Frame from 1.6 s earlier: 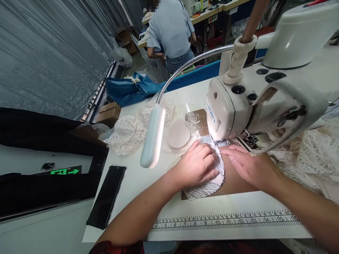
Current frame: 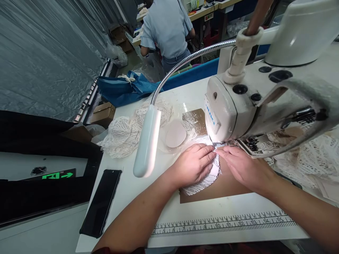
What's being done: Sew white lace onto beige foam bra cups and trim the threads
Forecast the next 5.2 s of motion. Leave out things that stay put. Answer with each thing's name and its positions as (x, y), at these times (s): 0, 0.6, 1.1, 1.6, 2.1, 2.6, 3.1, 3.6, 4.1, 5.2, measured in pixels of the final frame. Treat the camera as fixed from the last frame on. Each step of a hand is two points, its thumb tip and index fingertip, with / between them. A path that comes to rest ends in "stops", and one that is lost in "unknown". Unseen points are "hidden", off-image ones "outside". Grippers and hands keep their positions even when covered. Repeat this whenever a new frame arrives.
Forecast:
beige foam bra cup with white lace: (203, 167) (201, 158) (198, 152) (196, 149) (197, 146) (196, 145) stops
left hand: (214, 166)/(218, 155) (211, 158)/(217, 148) (207, 155)/(211, 147) (212, 169)/(215, 157) (214, 165)/(214, 149) (218, 170)/(214, 151) (212, 160)/(206, 164) (209, 157)/(205, 165) (214, 168)/(216, 163) (211, 160)/(215, 152)
right hand: (227, 155)/(216, 150) (228, 157)/(217, 150) (227, 157)/(214, 150) (229, 160)/(214, 154) (229, 156)/(216, 148) (234, 162)/(219, 156) (231, 166)/(220, 164) (225, 169)/(214, 164) (226, 174)/(223, 175) (231, 168)/(220, 168)

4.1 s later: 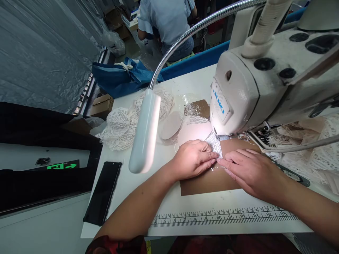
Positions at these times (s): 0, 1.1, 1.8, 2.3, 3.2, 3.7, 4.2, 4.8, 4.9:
beige foam bra cup with white lace: (197, 137) (198, 135) (196, 132) (192, 129) (205, 156) (206, 154) (205, 152) (194, 141) (194, 141)
left hand: (217, 161)/(219, 156) (214, 153)/(218, 145) (215, 155)/(218, 145) (212, 147)/(214, 137) (222, 165)/(220, 148) (220, 164)/(220, 147) (222, 162)/(221, 153) (212, 156)/(219, 147) (210, 156)/(217, 146)
right hand: (230, 167)/(225, 169) (235, 162)/(223, 162) (235, 156)/(220, 149) (235, 151)/(219, 143) (234, 163)/(227, 161) (233, 166)/(235, 172) (232, 165)/(229, 166) (232, 162)/(222, 156) (232, 162)/(222, 156)

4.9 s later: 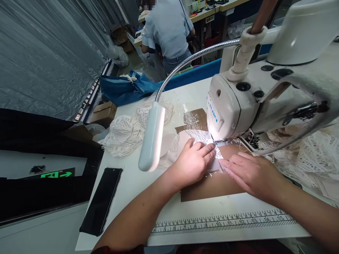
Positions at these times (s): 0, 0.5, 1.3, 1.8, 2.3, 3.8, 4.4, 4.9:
beige foam bra cup with white lace: (193, 147) (188, 140) (182, 143) (211, 194) (205, 195) (209, 209) (210, 212) (216, 214)
black thread snips: (293, 182) (280, 177) (262, 171) (261, 173) (258, 189) (221, 179) (219, 181) (219, 180)
left hand: (209, 161)/(215, 152) (204, 151)/(210, 143) (195, 147)/(200, 143) (212, 196)/(213, 170) (208, 179)/(207, 171) (213, 187)/(214, 179) (218, 195)/(203, 193) (211, 199)/(211, 186)
right hand: (229, 167)/(220, 162) (222, 159)/(215, 151) (272, 179)/(261, 169) (279, 176)/(255, 160) (255, 188)/(235, 168) (220, 176)/(213, 170) (215, 181)/(210, 176) (211, 183)/(206, 173)

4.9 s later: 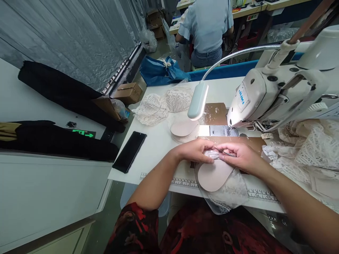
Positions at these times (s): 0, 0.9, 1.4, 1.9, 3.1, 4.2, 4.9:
beige foam bra cup with white lace: (218, 176) (224, 177) (225, 177) (219, 176) (246, 177) (248, 176) (248, 184)
beige foam bra cup with white lace: (184, 127) (184, 127) (184, 127) (194, 132) (206, 166) (215, 162) (207, 166)
black thread snips: (227, 152) (236, 153) (230, 156) hidden (230, 144) (233, 145) (229, 147)
left hand: (217, 164)/(218, 157) (225, 157)/(223, 157) (228, 158)/(224, 160) (200, 133)/(198, 122) (219, 153)/(218, 153) (207, 161)/(208, 156) (217, 153)/(216, 149)
right hand: (218, 156)/(215, 151) (230, 156)/(223, 149) (227, 157)/(220, 157) (222, 172)/(215, 175) (229, 141)/(219, 140) (222, 146)/(225, 153) (220, 148)/(217, 149)

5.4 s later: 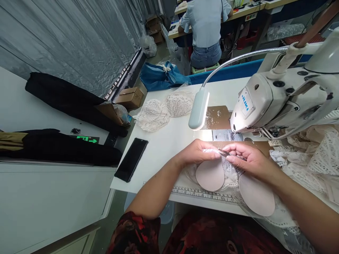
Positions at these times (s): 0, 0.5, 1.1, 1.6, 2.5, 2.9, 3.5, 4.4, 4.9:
beige foam bra cup with white lace: (257, 195) (258, 196) (257, 198) (257, 197) (245, 187) (198, 163) (181, 102) stops
beige foam bra cup with white lace: (211, 174) (212, 176) (214, 170) (215, 170) (218, 164) (171, 135) (146, 114) (152, 115) (152, 115)
black thread snips: (232, 155) (233, 159) (240, 162) (241, 164) (266, 171) (209, 145) (289, 164) outside outside
left hand: (222, 157)/(222, 155) (223, 158)/(223, 158) (202, 157)/(206, 163) (204, 158)/(207, 163) (214, 164)/(214, 150) (162, 133)/(165, 131) (158, 125)/(157, 115) outside outside
right hand: (226, 156)/(221, 152) (221, 159)/(223, 158) (229, 162)/(231, 166) (230, 161)/(231, 165) (256, 173)/(250, 171) (206, 144)/(199, 136) (192, 132)/(184, 131) outside unknown

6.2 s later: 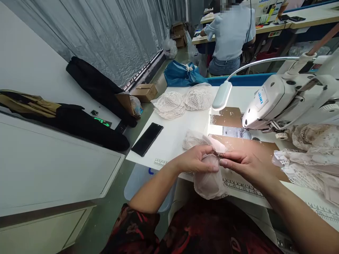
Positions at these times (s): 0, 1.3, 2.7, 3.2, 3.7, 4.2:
black thread snips: (225, 158) (300, 175) stops
bra cup piece with mesh and white lace: (209, 178) (269, 171) (256, 170) (243, 193) (248, 194) (257, 186)
folded beige and white lace cup piece: (200, 143) (179, 130) stops
left hand: (221, 171)/(226, 156) (217, 170)/(221, 145) (221, 158)/(215, 162) (239, 216)/(241, 160) (243, 174)/(237, 179) (250, 179)/(247, 180)
right hand: (220, 162)/(210, 154) (251, 192)/(248, 195) (284, 188)/(290, 179) (249, 204)/(236, 199) (264, 190)/(251, 177) (262, 177)/(246, 180)

